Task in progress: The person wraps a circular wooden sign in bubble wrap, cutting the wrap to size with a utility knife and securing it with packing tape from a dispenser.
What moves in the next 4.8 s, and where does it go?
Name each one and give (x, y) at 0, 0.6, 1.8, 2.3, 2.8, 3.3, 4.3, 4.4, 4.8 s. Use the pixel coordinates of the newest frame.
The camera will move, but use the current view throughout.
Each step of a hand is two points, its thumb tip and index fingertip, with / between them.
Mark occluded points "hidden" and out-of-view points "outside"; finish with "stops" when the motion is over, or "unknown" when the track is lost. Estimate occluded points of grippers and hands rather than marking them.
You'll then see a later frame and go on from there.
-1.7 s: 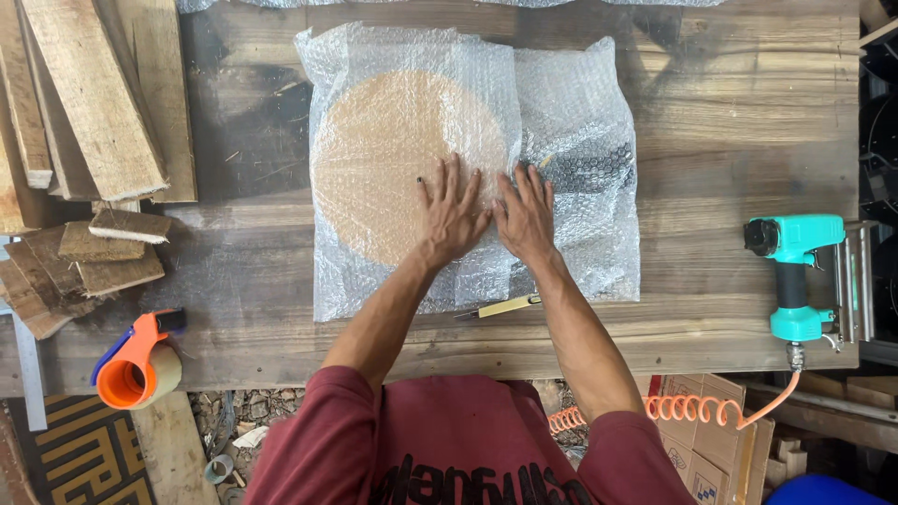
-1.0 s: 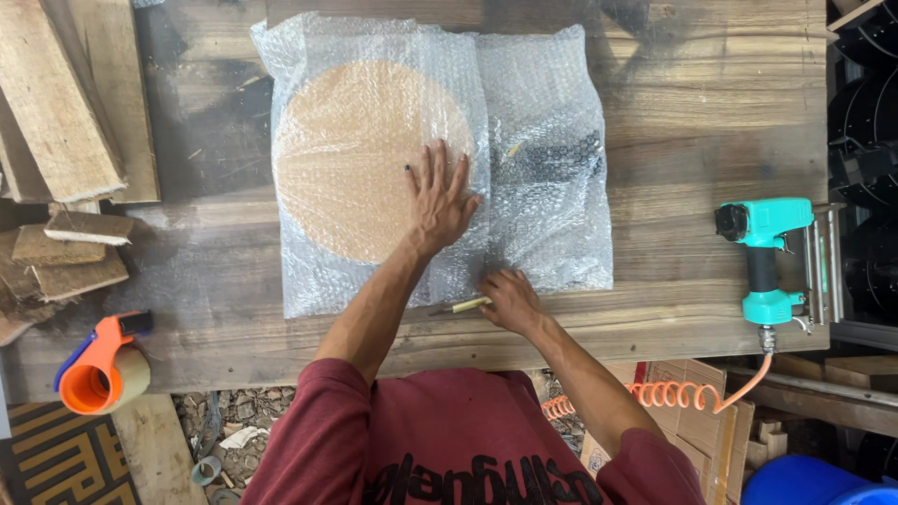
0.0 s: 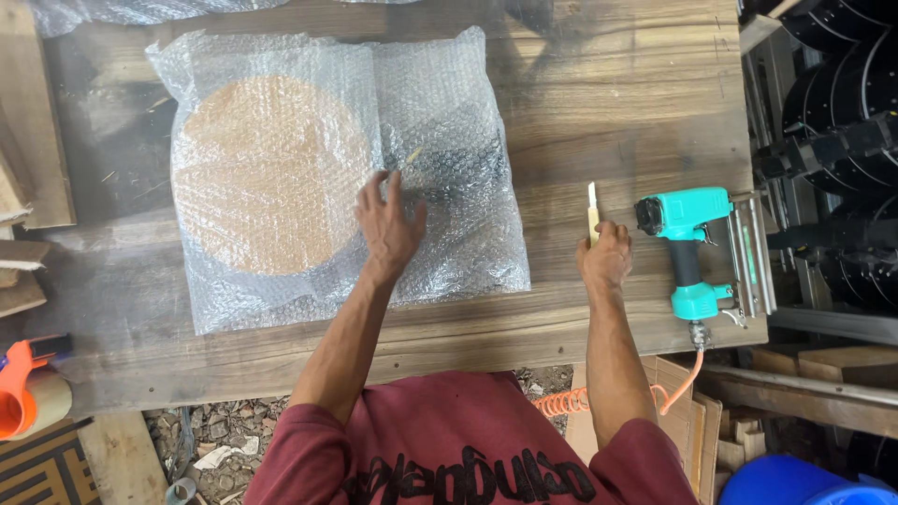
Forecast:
yellow utility knife: (593, 219) (598, 238) stops
orange and blue tape dispenser: (28, 390) (28, 390) (28, 390) (28, 398) (43, 391) (26, 403) (88, 346) (92, 337) (101, 312)
left hand: (422, 203)/(401, 171) (386, 197)/(384, 195) (58, 342)/(26, 353) (54, 368)/(36, 336) (94, 327)/(87, 329) (60, 318)/(56, 326) outside/(42, 308) outside/(43, 300) outside/(16, 257)
right hand: (583, 238)/(595, 230) (422, 188)/(429, 157) (138, 288)/(124, 257) (78, 348)/(60, 320) (110, 327)/(104, 299) (108, 363)/(117, 321) (67, 363)/(89, 324) (85, 338)/(91, 313) (134, 318)/(114, 295)

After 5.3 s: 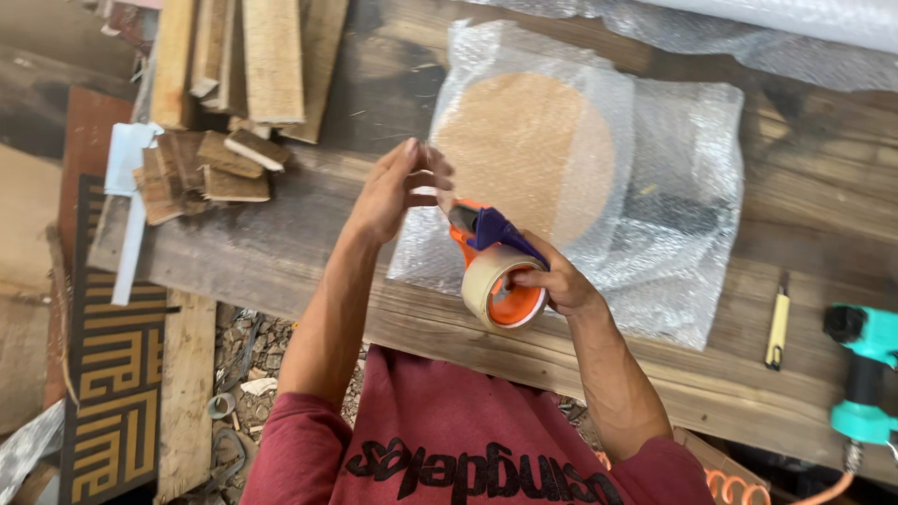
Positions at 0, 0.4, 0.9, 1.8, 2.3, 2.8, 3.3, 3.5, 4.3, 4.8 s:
orange and blue tape dispenser: (497, 264) (597, 283) (643, 285) (612, 178) (535, 149) (497, 147) (498, 145) (499, 140) (512, 147) (611, 154)
left hand: (414, 141)/(439, 166) (523, 216)/(529, 243) (566, 249)/(558, 252) (523, 162)/(518, 163) (453, 138)/(447, 138) (429, 156)/(427, 154) (448, 145)/(440, 141) (454, 136)/(440, 123) (455, 116)/(447, 153) (453, 115)/(444, 150)
right hand: (511, 279)/(503, 239) (598, 320)/(609, 256) (650, 316)/(653, 261) (624, 209)/(614, 159) (549, 186)/(537, 132) (515, 179)/(500, 132) (517, 177)/(505, 130) (502, 174)/(505, 131) (515, 178)/(510, 137) (619, 190)/(605, 142)

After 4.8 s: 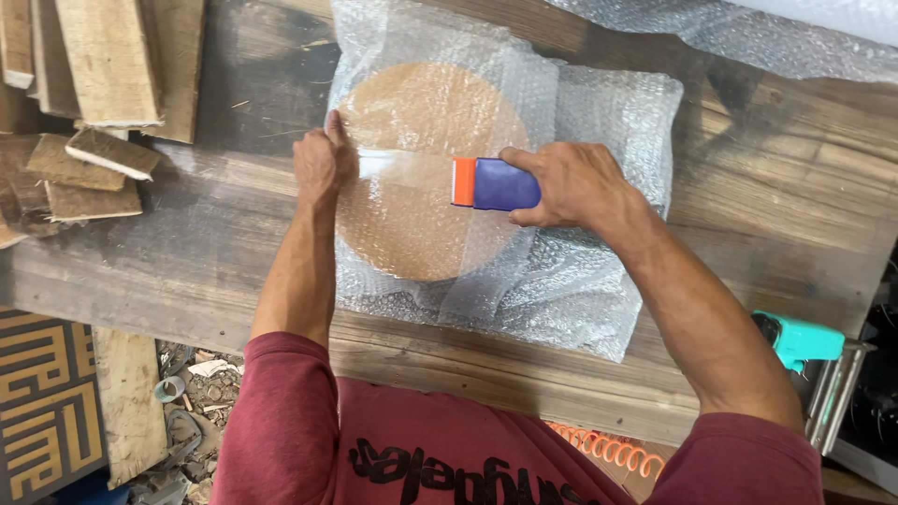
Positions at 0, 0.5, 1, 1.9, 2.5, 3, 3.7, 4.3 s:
orange and blue tape dispenser: (495, 184) (554, 192) (585, 200) (570, 197) (569, 197) (647, 214) (685, 225) (697, 227)
left hand: (336, 110)/(337, 147) (334, 113)/(336, 149) (339, 115)/(333, 145) (504, 204)/(491, 149) (534, 247)/(527, 168) (532, 254)/(526, 164) (575, 295)/(582, 225) (581, 297)/(566, 224)
right hand: (511, 219)/(501, 157) (573, 230)/(562, 167) (600, 235)/(597, 175) (574, 226)/(578, 174) (580, 228)/(579, 173) (667, 252)/(658, 187) (703, 267)/(704, 197) (719, 267)/(717, 201)

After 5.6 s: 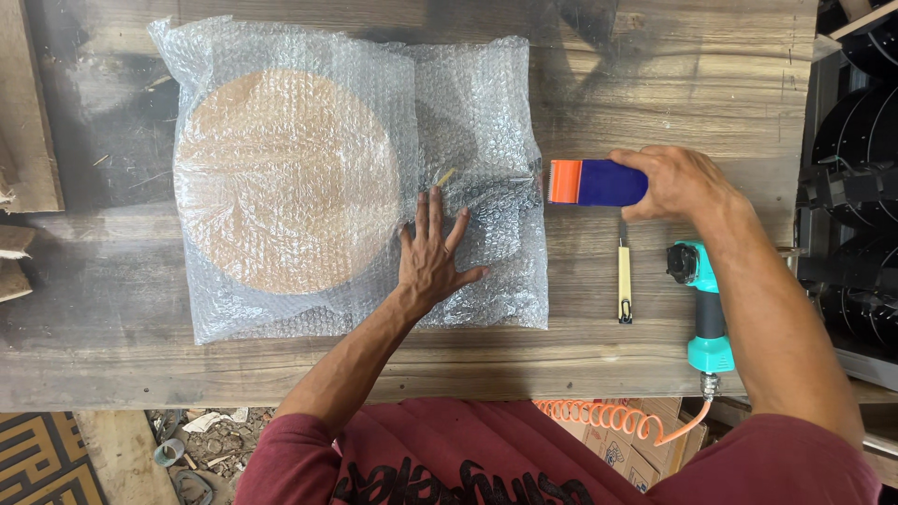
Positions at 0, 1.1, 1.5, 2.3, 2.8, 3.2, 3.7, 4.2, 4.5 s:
orange and blue tape dispenser: (598, 182) (586, 181) (583, 181) (577, 180) (579, 180) (593, 183) (618, 182) (622, 188) (662, 206)
left hand: (490, 274)/(462, 210) (511, 246)/(473, 183) (514, 246)/(480, 180) (536, 249)/(531, 166) (554, 245)/(533, 158) (564, 243)/(535, 153) (574, 205)/(532, 152) (552, 183)/(522, 143) (548, 191)/(523, 144)
right hand: (626, 216)/(614, 154) (617, 210)/(600, 155) (614, 211)/(598, 156) (578, 187)/(600, 166) (585, 183)/(599, 159) (602, 186)/(604, 157) (624, 191)/(635, 166) (571, 193)/(579, 198) (613, 192)/(625, 191)

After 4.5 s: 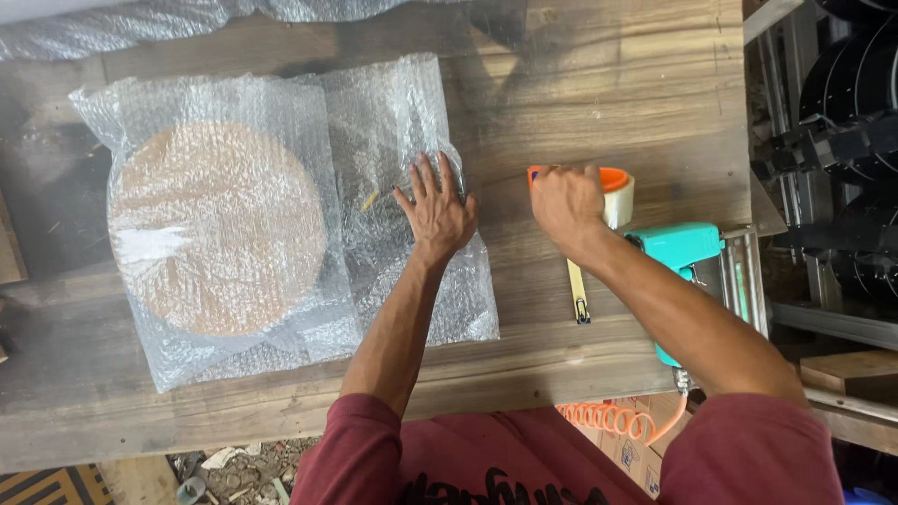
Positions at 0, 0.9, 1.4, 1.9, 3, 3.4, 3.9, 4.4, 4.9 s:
orange and blue tape dispenser: (592, 194) (567, 143) stops
bubble-wrapped round wooden sign: (288, 220) (288, 220) (288, 220) (292, 211) (292, 215) (314, 212) (295, 218) (282, 218) (282, 218)
left hand: (472, 194)/(441, 150) (475, 212)/(468, 179) (447, 221)/(414, 163) (239, 229)/(183, 215) (146, 237)/(144, 241) (142, 226)/(156, 233) (270, 272)/(222, 230) (319, 289)/(331, 249) (316, 291)/(324, 248)
right hand: (542, 186)/(554, 184) (549, 174)/(562, 159) (453, 185)/(467, 160) (442, 186)/(460, 167) (272, 259)/(306, 214) (358, 214)/(412, 185) (412, 209)/(449, 180) (366, 346)/(366, 332) (359, 334)/(360, 332)

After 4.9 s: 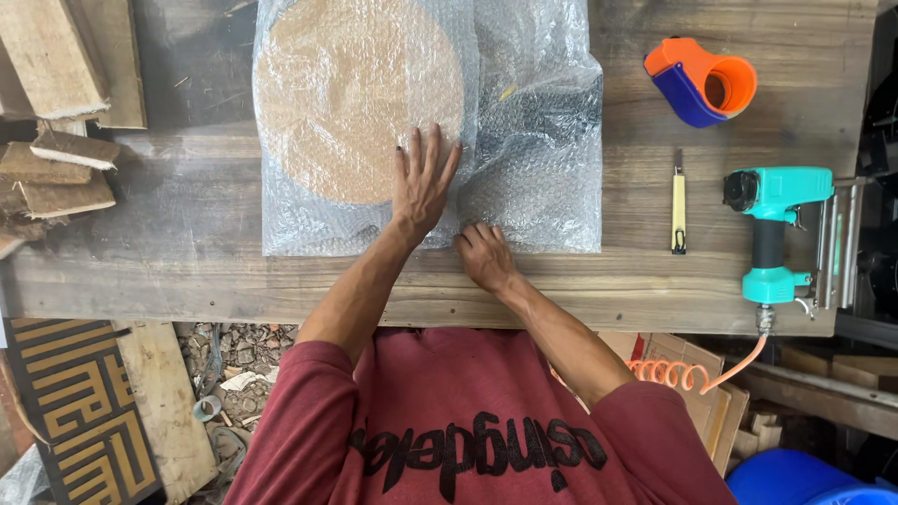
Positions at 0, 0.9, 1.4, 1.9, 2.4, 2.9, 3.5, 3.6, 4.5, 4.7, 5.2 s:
orange and blue tape dispenser: (702, 83) (702, 83) (702, 83) (702, 83) (702, 83) (702, 83) (702, 83) (702, 83) (702, 80) (699, 82) (672, 87)
left hand: (432, 193)/(456, 146) (470, 233)/(460, 214) (480, 264)/(459, 216) (456, 177)/(447, 129) (444, 190)/(449, 127) (458, 166)/(450, 142) (494, 136)/(501, 115) (536, 135)/(540, 109) (570, 118)/(559, 81) (568, 119)/(559, 76) (527, 109)/(527, 64)
right hand: (459, 246)/(459, 245) (592, 220)/(599, 204) (590, 212)/(587, 203) (582, 146)/(583, 146) (572, 80)/(579, 93) (558, 60)/(565, 75) (545, 80)/(558, 65) (548, 78)/(563, 59) (676, 106)/(722, 76) (680, 115)/(704, 97) (675, 126)/(692, 95)

